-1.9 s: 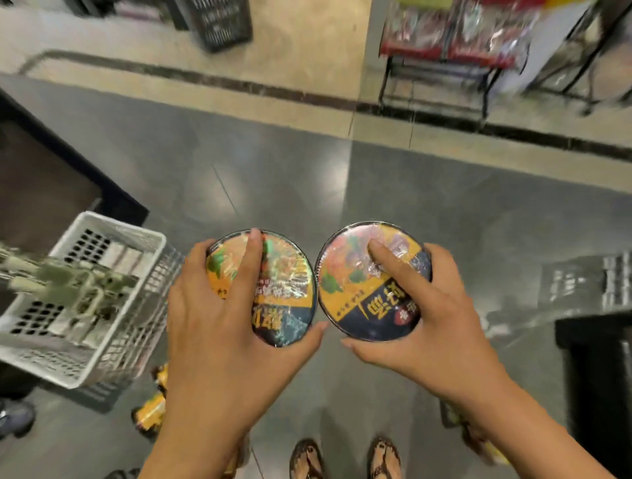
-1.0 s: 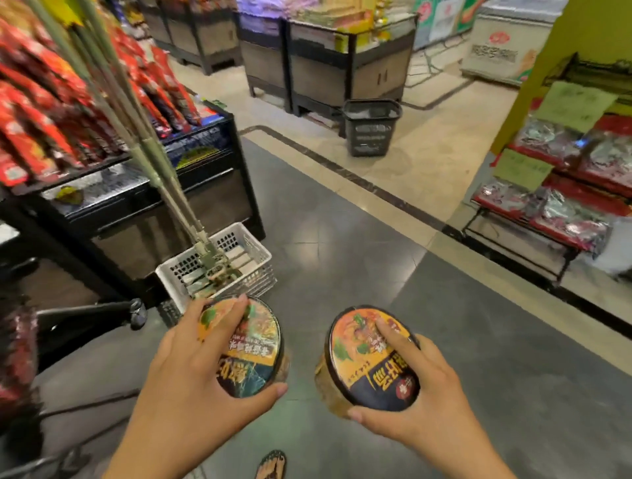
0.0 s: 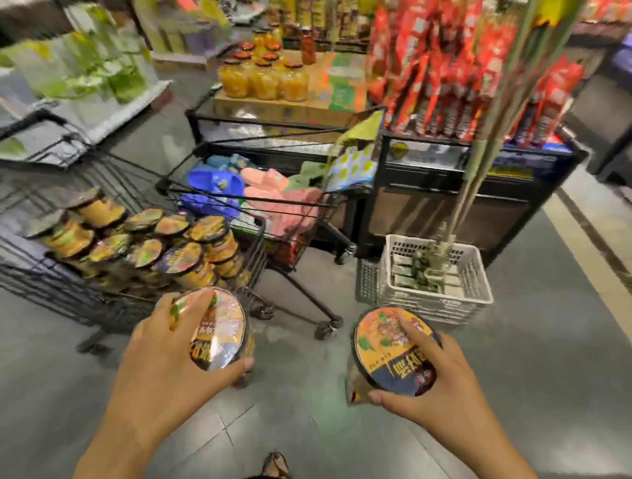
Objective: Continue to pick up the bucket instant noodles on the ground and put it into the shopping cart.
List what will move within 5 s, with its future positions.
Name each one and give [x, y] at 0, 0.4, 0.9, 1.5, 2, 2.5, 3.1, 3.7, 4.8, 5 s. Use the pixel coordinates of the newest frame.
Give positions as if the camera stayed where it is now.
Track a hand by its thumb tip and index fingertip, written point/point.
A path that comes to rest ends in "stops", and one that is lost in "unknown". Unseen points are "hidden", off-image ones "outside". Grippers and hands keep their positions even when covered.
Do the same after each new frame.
yellow and black instant noodle bucket: [210, 329] [79, 337] [71, 264] [90, 232] [98, 233] [100, 236] [100, 236] hidden hidden hidden
yellow and black instant noodle bucket: [394, 354] [267, 299] [188, 211] [136, 200] [137, 206] [140, 205] [140, 205] hidden hidden hidden
left hand: [257, 364]/[215, 287] [118, 333]/[69, 296] [97, 232]/[48, 237] [113, 206]/[63, 211] [114, 203]/[74, 216] [159, 228]/[129, 239] [257, 302]/[239, 309] [381, 371]/[350, 342] [372, 400]/[351, 373] [371, 395]/[355, 368]
right hand: [380, 415]/[397, 316] [239, 331]/[260, 267] [171, 216]/[170, 189] [128, 202]/[122, 182] [128, 207]/[124, 186] [172, 228]/[189, 212] [282, 303]/[310, 282] [444, 405]/[477, 395] [396, 390]/[411, 371] [390, 374]/[405, 351]

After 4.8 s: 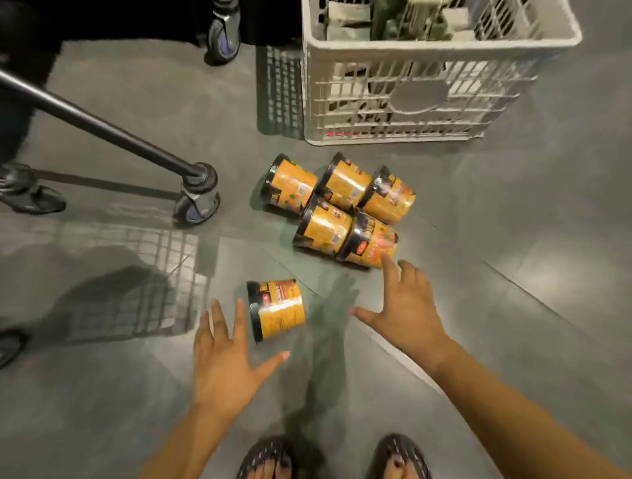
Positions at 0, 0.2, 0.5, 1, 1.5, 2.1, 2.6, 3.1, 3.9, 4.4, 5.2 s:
yellow and black instant noodle bucket: [276, 308] [276, 308] [280, 300] [299, 284] [307, 289] [271, 215] [252, 192] hidden hidden hidden hidden
yellow and black instant noodle bucket: [370, 242] [370, 242] [361, 241] [397, 268] [385, 267] [377, 202] [411, 180] outside hidden hidden hidden
left hand: [289, 350]/[234, 294] [295, 328]/[256, 275] [298, 320]/[243, 262] [326, 327]/[320, 257] [337, 311]/[313, 253] [307, 233]/[273, 181] unknown
right hand: [350, 307]/[384, 254] [338, 269]/[367, 210] [341, 265]/[366, 207] [377, 298]/[435, 244] [363, 293]/[397, 240] [343, 228]/[393, 176] unknown

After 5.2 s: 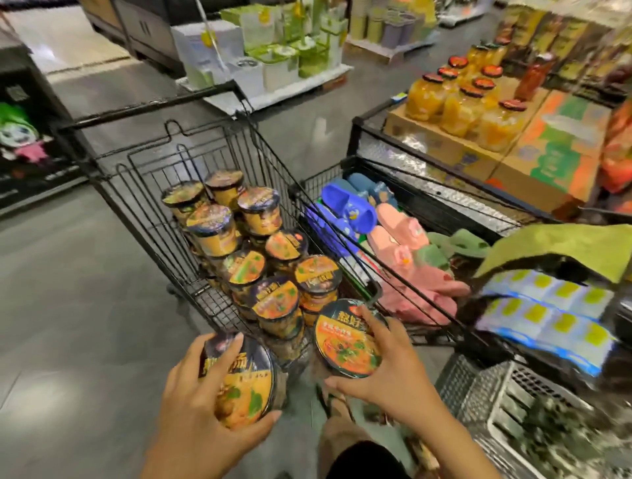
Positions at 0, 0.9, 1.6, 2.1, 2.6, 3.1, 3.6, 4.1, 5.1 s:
yellow and black instant noodle bucket: [240, 380] [232, 242] [233, 250] [233, 250] [233, 250] hidden hidden hidden hidden
yellow and black instant noodle bucket: [348, 339] [280, 226] [284, 233] [284, 233] [284, 233] hidden hidden hidden hidden
left hand: [279, 423]/[248, 339] [260, 238]/[218, 226] [253, 287]/[225, 262] [304, 403]/[278, 349] outside/[440, 465] outside outside outside outside
right hand: [329, 389]/[357, 305] [273, 242]/[278, 208] [281, 289]/[318, 252] [347, 413]/[390, 368] outside outside outside outside outside

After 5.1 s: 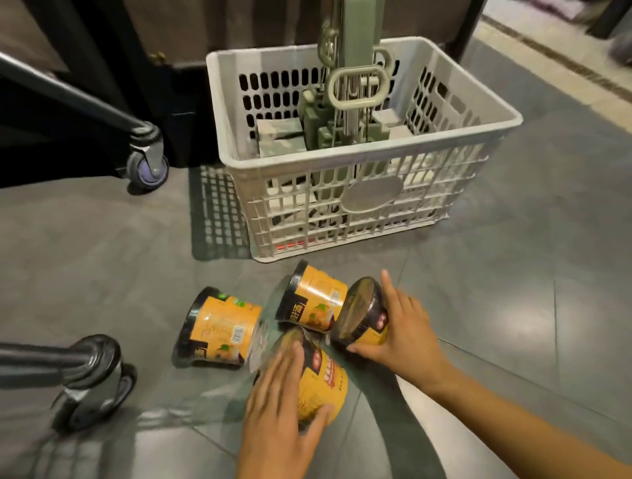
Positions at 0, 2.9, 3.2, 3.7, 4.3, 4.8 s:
yellow and black instant noodle bucket: [308, 380] [251, 311] hidden hidden hidden hidden
left hand: [338, 414]/[301, 336] [376, 379]/[245, 112] unknown

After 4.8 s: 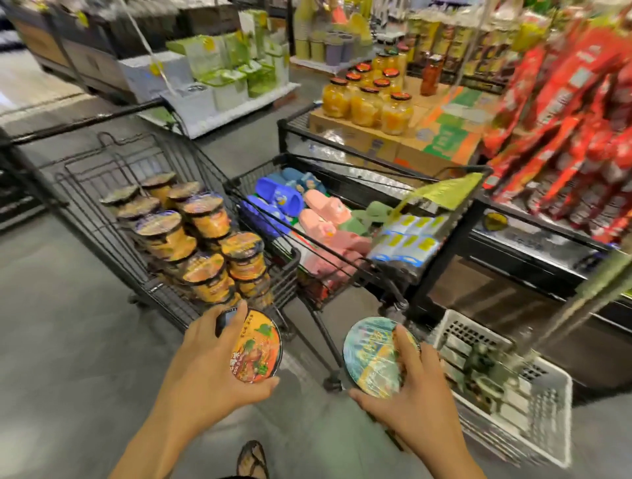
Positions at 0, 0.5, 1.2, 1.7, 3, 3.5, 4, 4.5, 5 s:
yellow and black instant noodle bucket: [249, 346] [168, 268] [185, 240] [186, 232] [178, 252] hidden hidden hidden hidden
yellow and black instant noodle bucket: [381, 359] [252, 249] [228, 207] [230, 209] [234, 230] hidden hidden hidden hidden
left hand: [277, 384]/[244, 294] [200, 281]/[156, 239] [211, 231]/[165, 232] [209, 218]/[166, 229] [255, 417]/[245, 365] outside outside outside outside
right hand: [351, 399]/[395, 323] [242, 288]/[278, 243] [224, 231]/[240, 205] [225, 236]/[241, 204] [292, 442]/[355, 428] outside unknown

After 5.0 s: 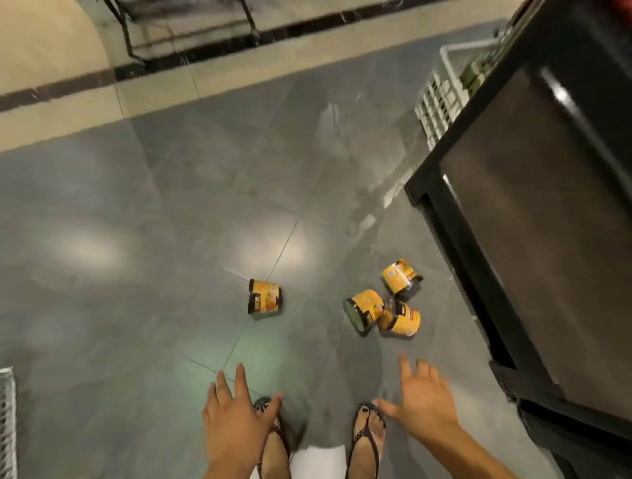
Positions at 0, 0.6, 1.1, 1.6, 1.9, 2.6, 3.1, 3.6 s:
yellow and black instant noodle bucket: [265, 297] [262, 294] [286, 292] [287, 300] [280, 280] [277, 342] [221, 348] hidden
yellow and black instant noodle bucket: [364, 309] [357, 307] [341, 304] [344, 309] [338, 288] [324, 341] [341, 347] hidden
left hand: [280, 384]/[232, 357] [281, 300]/[241, 288] [302, 312]/[299, 285] [306, 319]/[289, 285] [298, 295]/[280, 267] [301, 354]/[281, 321] [267, 375]/[221, 310] unknown
right hand: [369, 392]/[402, 343] [343, 304]/[371, 276] [340, 295]/[354, 285] [330, 330]/[347, 285] [326, 305]/[338, 268] [308, 361]/[325, 319] [307, 395]/[340, 304] unknown

